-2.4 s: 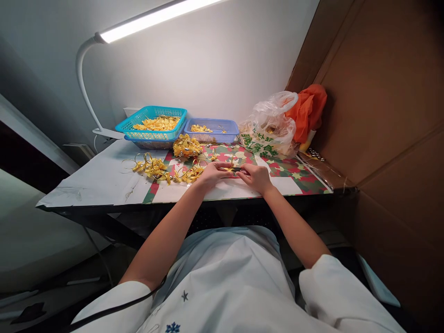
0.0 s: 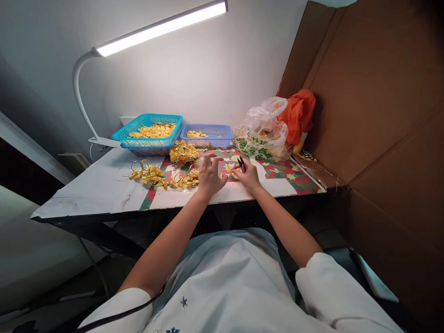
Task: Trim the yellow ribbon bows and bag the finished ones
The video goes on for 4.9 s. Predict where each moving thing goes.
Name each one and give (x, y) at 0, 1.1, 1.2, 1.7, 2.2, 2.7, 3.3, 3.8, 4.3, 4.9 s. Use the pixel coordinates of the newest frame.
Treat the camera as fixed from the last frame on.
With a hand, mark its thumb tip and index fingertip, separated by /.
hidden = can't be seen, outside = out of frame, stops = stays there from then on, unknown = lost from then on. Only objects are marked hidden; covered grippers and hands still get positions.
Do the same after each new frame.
small thread snips: (241, 165) (240, 173) (234, 180) (234, 172) stops
left hand: (220, 173)/(222, 163) (229, 170)/(223, 168) stops
right hand: (232, 170)/(235, 169) (237, 172)/(243, 174) (230, 180)/(237, 179) (231, 176)/(233, 173) (232, 174)/(235, 172) (232, 174)/(235, 172) (232, 174)/(235, 172) (232, 173)/(235, 172) (231, 174)/(233, 173) (231, 175)/(232, 175)

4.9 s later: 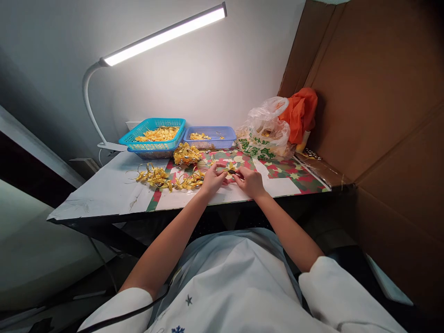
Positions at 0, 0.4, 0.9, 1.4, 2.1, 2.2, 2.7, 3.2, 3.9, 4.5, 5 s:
small thread snips: (236, 173) (236, 173) (236, 173) (239, 174) (243, 168) (243, 168) (243, 168) (243, 168) (246, 165) (250, 167) (251, 164)
yellow ribbon bow: (230, 168) (230, 168) (230, 168) (229, 166) (233, 165) (232, 165) (232, 164) (233, 165) (230, 175) (228, 181) (228, 181)
left hand: (231, 172)/(225, 168) (231, 172)/(225, 168) (230, 172)/(226, 168) (229, 169)/(223, 165) (233, 169)/(225, 168) (232, 169)/(225, 168) (231, 169)/(225, 170) (231, 172)/(226, 171) (230, 176)/(228, 173) (217, 156)/(210, 154) (239, 163)/(233, 165)
right hand: (234, 175)/(235, 176) (233, 175)/(235, 175) (234, 175)/(235, 176) (235, 177)/(239, 175) (238, 170)/(240, 170) (238, 170)/(240, 170) (239, 169)/(240, 170) (238, 169)/(239, 170) (242, 165)/(243, 168) (244, 165)/(245, 169) (248, 165)/(249, 165)

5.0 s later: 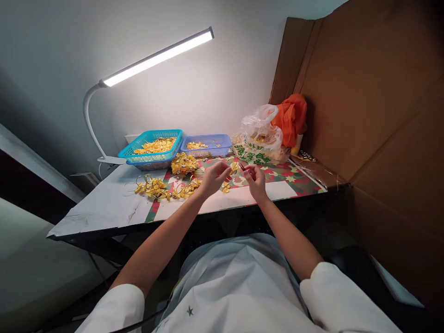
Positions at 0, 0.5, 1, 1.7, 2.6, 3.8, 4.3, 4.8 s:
small thread snips: (246, 170) (243, 174) (243, 174) (239, 177) (234, 177) (234, 177) (239, 175) (240, 176)
yellow ribbon bow: (234, 167) (230, 174) (227, 173) (225, 172) (226, 175) (225, 175) (224, 175) (230, 178)
left hand: (234, 169)/(229, 172) (229, 177)/(226, 173) (225, 177)/(224, 171) (222, 173)/(221, 172) (225, 176)/(220, 177) (226, 177)/(219, 177) (223, 178)/(218, 176) (230, 181)/(225, 181)
right hand: (243, 171)/(244, 171) (239, 175)/(242, 174) (239, 176)/(242, 176) (235, 180)/(239, 180) (229, 180)/(233, 179) (231, 180)/(234, 182) (237, 177)/(239, 177) (232, 177)/(235, 181)

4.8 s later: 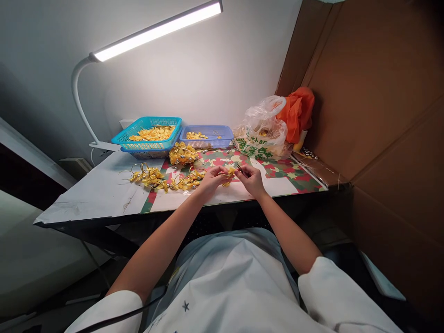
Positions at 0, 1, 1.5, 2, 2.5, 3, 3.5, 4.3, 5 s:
yellow ribbon bow: (226, 182) (226, 182) (226, 182) (226, 182) (236, 176) (233, 180) (232, 183) (224, 179) (182, 198)
yellow ribbon bow: (230, 172) (232, 170) (225, 171) (219, 170) (224, 174) (226, 178) (225, 178) (221, 178) (180, 198)
left hand: (231, 175)/(226, 175) (226, 166)/(229, 169) (219, 160)/(221, 168) (220, 163)/(224, 164) (223, 172)/(230, 166) (237, 183)/(233, 179) (236, 182)/(229, 180) (225, 168)/(222, 172) (181, 186)/(184, 187)
right hand: (234, 171)/(236, 175) (237, 166)/(239, 172) (242, 171)/(242, 169) (231, 178)/(229, 178) (236, 170)/(234, 171) (236, 175)/(236, 176) (234, 177)/(237, 178) (230, 177)/(230, 179) (209, 164)/(209, 164)

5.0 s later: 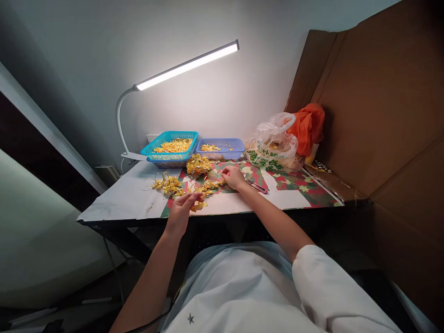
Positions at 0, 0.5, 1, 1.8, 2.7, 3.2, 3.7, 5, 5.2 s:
yellow ribbon bow: (198, 204) (190, 205) (188, 202) hidden hidden hidden hidden hidden hidden
yellow ribbon bow: (196, 204) (189, 204) (187, 201) hidden hidden hidden hidden hidden hidden
bunch of yellow ribbon bows: hidden hidden hidden (226, 196) (210, 209) (205, 214) (201, 213) (200, 208) (188, 200)
left hand: (198, 193)/(200, 195) (191, 194)/(193, 194) (185, 193)/(190, 192) (214, 198)/(213, 187) (213, 205)/(211, 208) (208, 205)/(206, 207) (200, 205)/(198, 204) (197, 200)/(199, 201) (177, 198)/(180, 192)
right hand: (222, 174)/(222, 174) (217, 177)/(223, 180) (220, 182)/(221, 180) (224, 184)/(218, 182) (209, 198)/(206, 191) (208, 180)/(206, 180) (214, 165)/(212, 166) (220, 187)/(221, 185) (218, 189)/(218, 186)

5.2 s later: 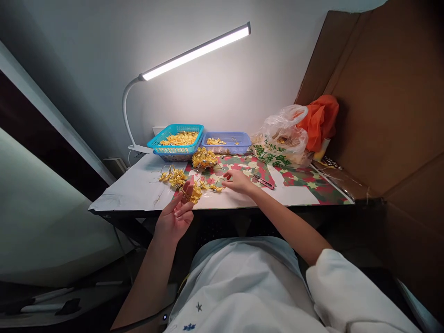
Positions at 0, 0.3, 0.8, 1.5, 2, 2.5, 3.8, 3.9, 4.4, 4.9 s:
bunch of yellow ribbon bows: (195, 193) (162, 202) (147, 194) (155, 190) (154, 193) (153, 192) (176, 217) (169, 220) (161, 231) (167, 232)
left hand: (184, 191)/(186, 185) (168, 193)/(168, 188) (163, 188)/(159, 182) (174, 187)/(170, 180) (173, 187)/(172, 180) (172, 187)/(169, 180) (185, 209)/(180, 212) (179, 212)/(171, 216) (170, 226)/(163, 229) (174, 226)/(167, 229)
right hand: (223, 184)/(224, 181) (214, 176)/(214, 177) (214, 181)/(216, 178) (187, 185)/(185, 178) (181, 179)/(183, 180) (181, 177)/(183, 176) (177, 196)/(172, 187) (173, 184)/(173, 174) (176, 174)/(176, 171) (178, 174)/(177, 175)

